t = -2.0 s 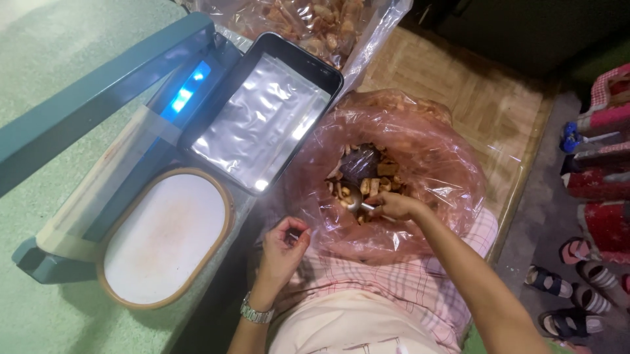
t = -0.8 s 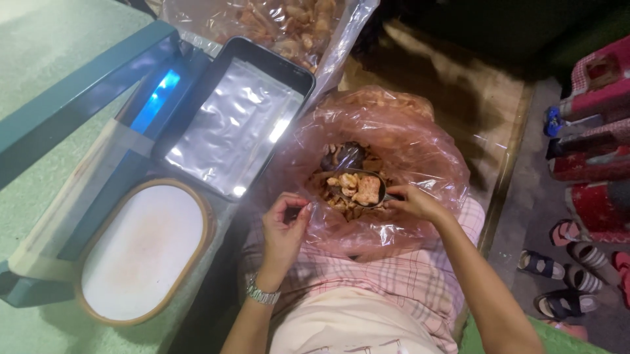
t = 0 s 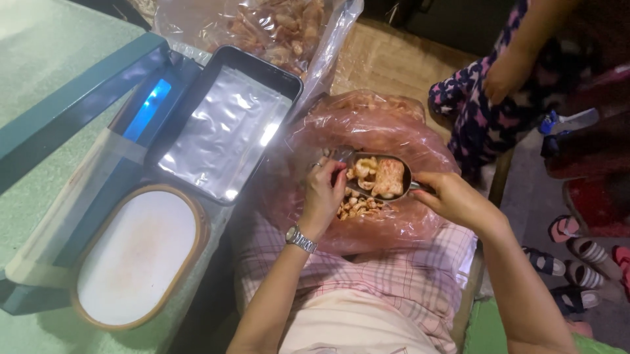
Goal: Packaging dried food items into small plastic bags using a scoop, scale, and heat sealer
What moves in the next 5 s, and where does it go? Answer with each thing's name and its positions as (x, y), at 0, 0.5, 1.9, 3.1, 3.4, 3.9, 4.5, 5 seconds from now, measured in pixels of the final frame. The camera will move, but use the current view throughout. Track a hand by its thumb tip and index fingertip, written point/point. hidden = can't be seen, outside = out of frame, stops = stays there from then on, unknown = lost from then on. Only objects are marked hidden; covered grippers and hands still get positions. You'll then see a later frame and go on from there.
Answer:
metal scoop: (382, 177) (391, 179) (385, 194) (338, 209) stops
small clear plastic bag: (340, 167) (349, 172) (341, 179) (354, 203) (371, 205) (374, 212) (360, 163) (349, 168)
left hand: (343, 175)/(346, 170) (353, 173)/(354, 168) (334, 169)/(335, 164) (354, 253)/(366, 208) (351, 252)/(366, 206) (351, 238)/(375, 217) (332, 210)/(323, 168) (327, 190)/(308, 155)
right hand: (413, 197)/(409, 188) (416, 194)/(417, 186) (419, 206)/(423, 200) (374, 190)/(378, 186) (404, 172)/(394, 175) (404, 202)/(392, 201) (416, 148)/(416, 143) (391, 167)/(391, 161)

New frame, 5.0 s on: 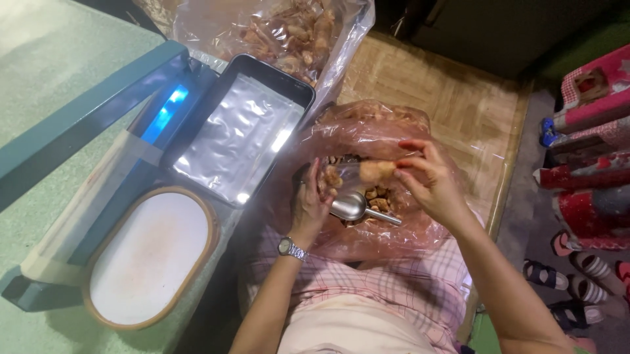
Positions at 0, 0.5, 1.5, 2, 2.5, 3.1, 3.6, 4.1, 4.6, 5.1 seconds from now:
small clear plastic bag: (356, 174) (353, 175) (350, 191) (347, 196) (347, 203) outside outside outside (34, 317) (78, 270)
left hand: (333, 196)/(317, 161) (330, 196)/(316, 163) (338, 196)/(344, 170) (352, 227)/(357, 188) (341, 224)/(338, 191) (101, 318)/(44, 249) (27, 294)/outside outside (35, 252)/(22, 267) (71, 233)/(60, 232)
right hand: (397, 174)/(398, 168) (390, 180)/(392, 175) (362, 199)/(361, 193) (406, 175)/(385, 149) (342, 241)/(369, 175) (133, 272)/(92, 212) (60, 271)/(43, 250) (93, 266)/(102, 262) (87, 215)/(98, 210) (106, 196)/(108, 191)

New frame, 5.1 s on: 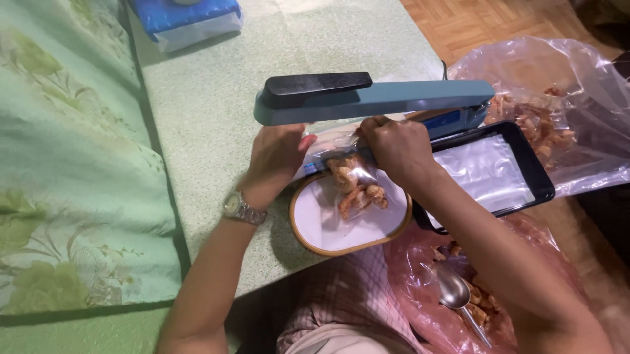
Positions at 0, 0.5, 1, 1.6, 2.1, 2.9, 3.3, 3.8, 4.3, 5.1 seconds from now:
small clear plastic bag: (354, 181) (356, 180) (351, 184) (351, 184) (360, 184) (358, 186) (351, 187) (425, 243) (482, 267) (627, 113)
blue heat sealer arm with black handle: (372, 99) (372, 99) (374, 123) (371, 124) (373, 125) (382, 127) (380, 110) (373, 96) stops
left hand: (315, 139)/(309, 133) (308, 136)/(324, 133) (284, 98)/(306, 90) (297, 61)/(264, 33) (297, 70)/(271, 41) (314, 78)/(293, 53) (348, 46)/(323, 14) (401, 233)/(364, 168) (525, 300)/(528, 262) (455, 215)/(454, 202)
right hand: (368, 138)/(372, 136) (362, 128)/(360, 130) (270, 78)/(278, 55) (272, 100)/(280, 98) (363, 168)/(370, 142) (353, 184)/(342, 149) (366, 202)/(351, 165) (413, 280)/(441, 249) (472, 306)/(504, 292) (510, 197)/(508, 188)

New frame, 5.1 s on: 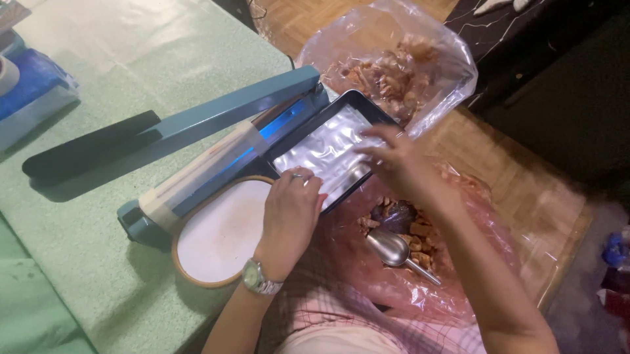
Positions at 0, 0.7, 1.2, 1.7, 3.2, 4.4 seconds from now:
metal scoop: (393, 251) (393, 251) (393, 251) (387, 245) (407, 222) (415, 233)
small clear plastic bag: hidden (329, 176) (387, 208) (366, 253) (354, 258) (363, 242)
left hand: (326, 197)/(320, 185) (321, 182)/(322, 170) (370, 221)/(374, 218) (372, 265)/(367, 251) (353, 260)/(356, 253) (363, 246)/(368, 239)
right hand: (367, 159)/(359, 153) (333, 177)/(329, 176) (416, 196)/(413, 192) (410, 268)/(411, 259) (409, 236)/(406, 245) (412, 246)/(414, 245)

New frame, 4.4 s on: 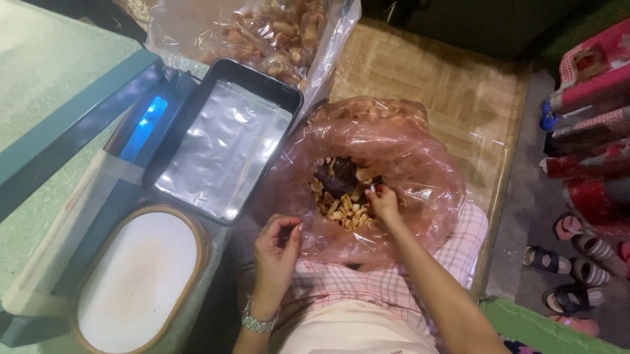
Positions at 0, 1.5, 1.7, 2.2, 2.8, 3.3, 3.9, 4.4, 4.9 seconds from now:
metal scoop: (368, 179) (349, 167) (349, 165) (361, 182) (400, 191) (396, 188) (383, 206) (336, 209) (336, 209)
small clear plastic bag: (298, 228) (294, 224) (291, 221) (301, 214) (344, 177) (349, 179) (321, 183) (314, 181) (319, 182)
left hand: (300, 232)/(302, 223) (297, 229)/(299, 220) (294, 230)/(295, 218) (303, 216)/(303, 211) (346, 190)/(348, 183) (357, 188)/(358, 184) (314, 187)/(311, 184) (302, 185)/(300, 183) (305, 181)/(301, 178)
right hand: (369, 193)/(371, 191) (345, 178)/(352, 177) (351, 176)/(358, 170) (372, 210)/(373, 195) (438, 207)/(432, 190) (425, 194)/(421, 197) (421, 216)/(420, 213) (362, 210)/(359, 199) (366, 192)/(362, 186)

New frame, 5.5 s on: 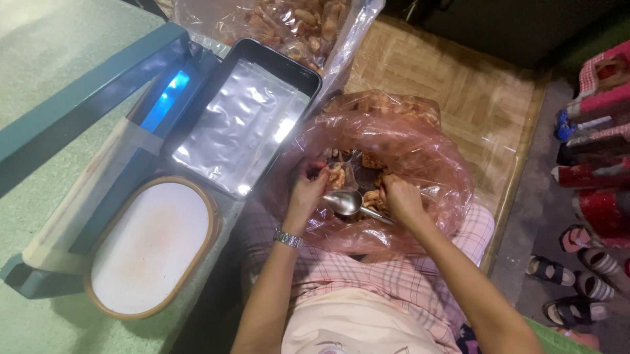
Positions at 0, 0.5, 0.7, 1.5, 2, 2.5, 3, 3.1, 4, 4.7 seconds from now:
small clear plastic bag: (338, 176) (339, 177) (339, 176) (347, 182) (361, 192) (360, 201) (358, 186) (359, 182) (310, 200) (91, 259)
left hand: (329, 173)/(324, 169) (330, 172)/(327, 168) (329, 172)/(327, 168) (350, 176)/(347, 172) (362, 228)/(376, 191) (336, 230)/(373, 218) (364, 238)/(367, 197) (364, 232)/(365, 190) (311, 280)/(253, 193) (67, 315)/(50, 263)
right hand: (383, 190)/(388, 188) (383, 192)/(379, 188) (384, 197)/(382, 190) (351, 195)/(351, 195) (373, 161)/(366, 187) (381, 166)/(382, 177) (394, 201)/(391, 122) (385, 222)/(385, 111) (304, 252)/(307, 208) (108, 218)/(79, 225)

